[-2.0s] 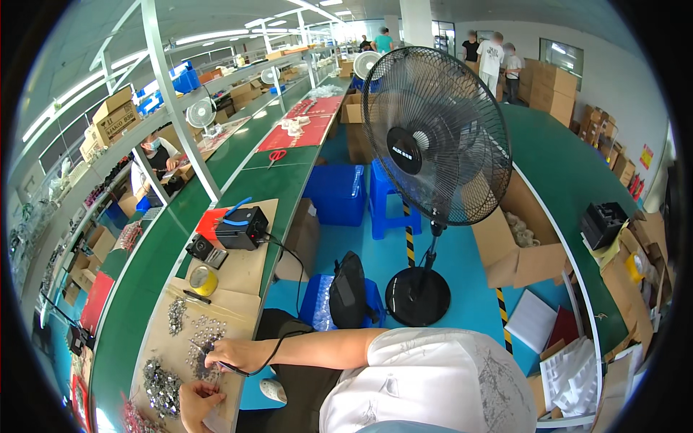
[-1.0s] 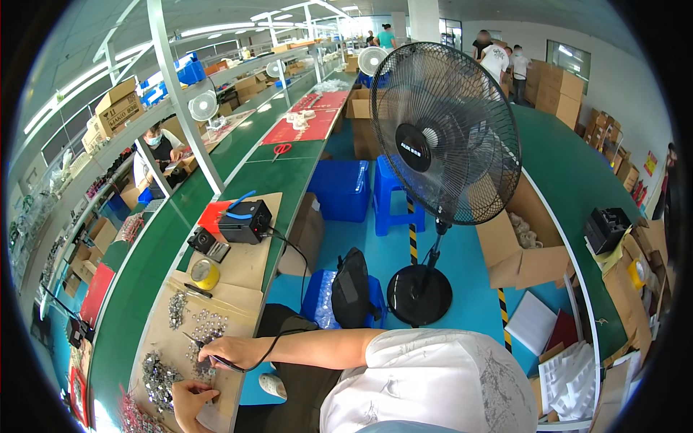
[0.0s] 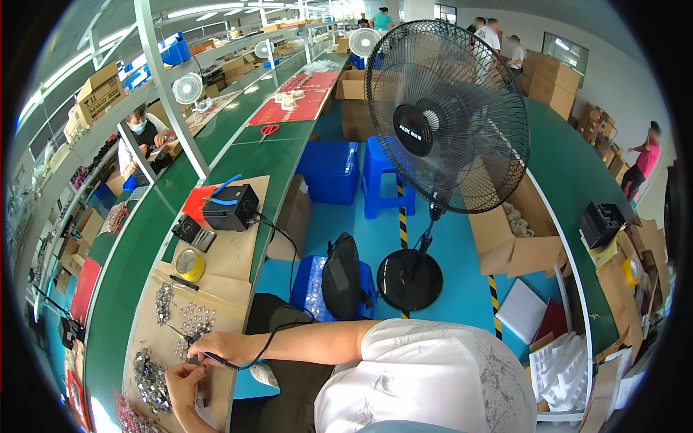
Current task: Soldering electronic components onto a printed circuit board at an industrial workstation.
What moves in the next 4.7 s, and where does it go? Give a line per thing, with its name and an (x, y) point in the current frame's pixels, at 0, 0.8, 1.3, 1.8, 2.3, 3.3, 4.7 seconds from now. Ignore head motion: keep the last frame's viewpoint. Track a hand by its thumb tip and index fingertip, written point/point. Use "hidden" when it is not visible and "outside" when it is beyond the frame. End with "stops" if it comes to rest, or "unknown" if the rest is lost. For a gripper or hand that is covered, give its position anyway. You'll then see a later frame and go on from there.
black soldering iron: (206, 353) (207, 366) (219, 372) (221, 324) (221, 324) (220, 326) (213, 321)
left hand: (202, 370)/(201, 370) (192, 367)/(190, 369) (195, 371)/(192, 375) (202, 361)/(200, 364) (206, 356)/(204, 359) stops
right hand: (207, 365)/(194, 357) (211, 375)/(198, 370) (215, 375)/(195, 369) (216, 328)/(209, 326) (215, 327)/(212, 326) (214, 330)/(211, 330) (201, 323)/(190, 323)

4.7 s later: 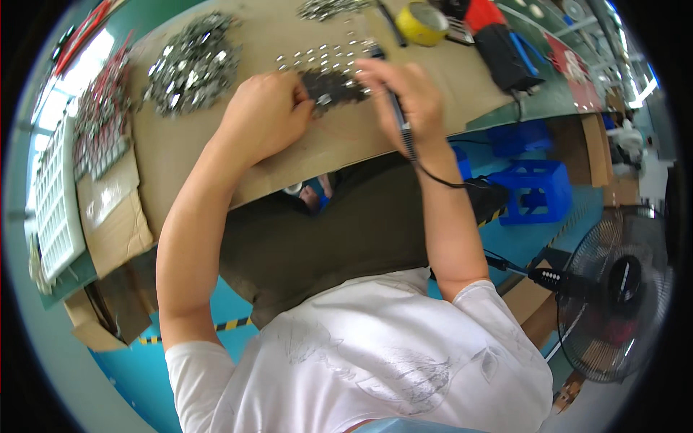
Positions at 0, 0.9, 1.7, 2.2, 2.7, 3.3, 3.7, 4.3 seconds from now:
black soldering iron: (392, 100) (340, 97) (334, 98) (361, 107) (345, 112) (342, 98) (338, 100) (347, 117)
small circuit board with red wires and gray module: hidden (299, 124) (295, 126) (317, 133) (279, 130) (238, 129) (230, 138) (218, 152)
left hand: (307, 104)/(295, 101) (280, 103)/(270, 105) (275, 103)/(266, 104) (301, 110)/(289, 106) (270, 102)/(265, 102) (247, 61)/(236, 64) (289, 103)/(283, 110) (288, 107)/(285, 111)
right hand: (370, 79)/(365, 64) (336, 105)/(326, 90) (331, 110)/(318, 93) (349, 109)/(339, 87) (337, 110)/(329, 92) stops

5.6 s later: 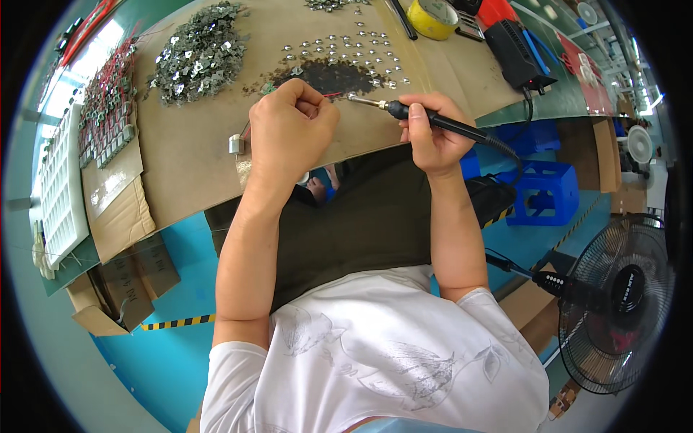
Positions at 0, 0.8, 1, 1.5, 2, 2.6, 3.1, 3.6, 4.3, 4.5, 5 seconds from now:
black soldering iron: (420, 115) (420, 114) (421, 114) (420, 114) (428, 111) (433, 108) (410, 98) (414, 99) (414, 100) (405, 99) (435, 115)
small circuit board with red wires and gray module: (263, 92) (267, 90) (268, 89) (267, 90) (267, 91) (271, 88) (224, 134) (220, 134) (236, 126) (240, 124) (253, 118)
left hand: (325, 107)/(319, 106) (326, 105)/(321, 105) (325, 106)/(321, 106) (328, 101)/(322, 105) (330, 101)/(324, 104) (324, 95)/(319, 98) (297, 84)/(302, 74) (301, 92)/(296, 92) (304, 89)/(300, 86) (290, 90)/(286, 88) (327, 100)/(320, 95)
right hand: (410, 104)/(404, 102) (409, 105)/(405, 102) (409, 106)/(404, 103) (408, 105)/(403, 102) (415, 103)/(410, 98) (409, 99)/(405, 96) (392, 93)/(392, 88) (391, 93)/(390, 88) (395, 92)/(395, 89) (384, 92)/(384, 91) (428, 101)/(420, 102)

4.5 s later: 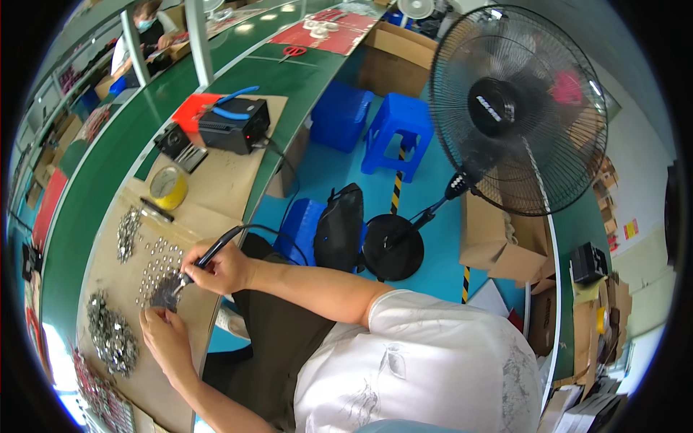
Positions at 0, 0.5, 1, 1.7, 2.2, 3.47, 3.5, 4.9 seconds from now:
black soldering iron: (201, 262) (220, 251) (215, 255) (209, 259) (209, 260) (166, 204) (159, 212) (166, 263)
small circuit board with red wires and gray module: (166, 353) (166, 346) (164, 343) (157, 324) (158, 324) (164, 313) (165, 314) (170, 357)
left hand: (166, 312)/(163, 312) (180, 302)/(176, 303) (179, 300)/(178, 301) (181, 298)/(180, 299) (182, 296)/(180, 297) (189, 290)/(188, 292) (189, 290)/(188, 291) (179, 300)/(177, 302)
right hand: (189, 273)/(189, 272) (210, 249)/(208, 253) (206, 254)/(203, 257) (201, 259)/(197, 260) (201, 260)/(197, 261) (159, 214)/(144, 206) (151, 222)/(136, 216) (156, 277)/(146, 266)

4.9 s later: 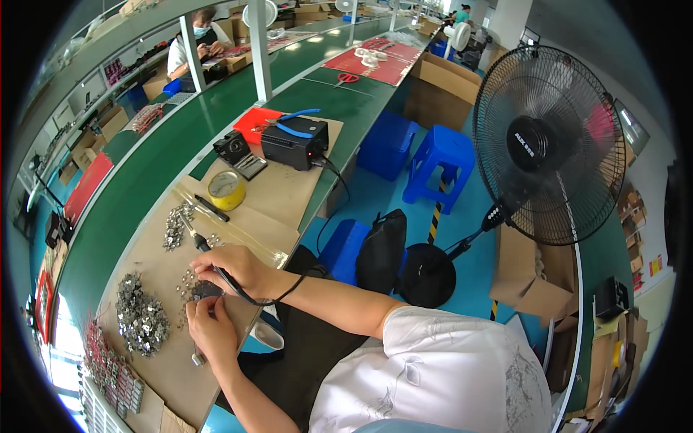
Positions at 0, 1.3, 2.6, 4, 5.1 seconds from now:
black soldering iron: (214, 263) (227, 249) (226, 273) (201, 306) (225, 284)
left hand: (218, 301)/(215, 303) (175, 359)/(176, 363) (115, 411)/(119, 422) unknown
right hand: (202, 275)/(195, 262) (219, 266)/(206, 249) (214, 279)/(200, 273) (208, 315)/(192, 310) (222, 290)/(207, 288)

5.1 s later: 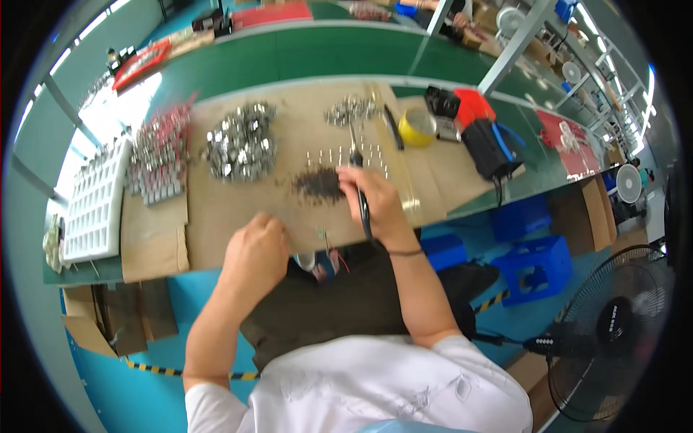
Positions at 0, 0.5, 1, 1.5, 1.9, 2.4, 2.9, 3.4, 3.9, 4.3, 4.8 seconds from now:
black soldering iron: (360, 186) (357, 180) (358, 180) (360, 179) (360, 178) (389, 183) (393, 202) stops
thin solder wire: hidden hidden (287, 147) (315, 163) (319, 157) (331, 175) (334, 184) stops
left hand: (280, 241)/(281, 233) (291, 191)/(281, 166) (307, 145)/(301, 151) (318, 156)/(306, 164) (318, 150)/(310, 156) (322, 173)/(315, 173) (324, 183)/(319, 181) (322, 185)/(318, 181) (325, 183)/(319, 180) stops
right hand: (349, 187)/(344, 174) (346, 183)/(339, 166) (346, 184)/(339, 168) (347, 183)/(340, 166) (347, 183)/(340, 168) (372, 185)/(380, 158) (384, 196)/(381, 191) stops

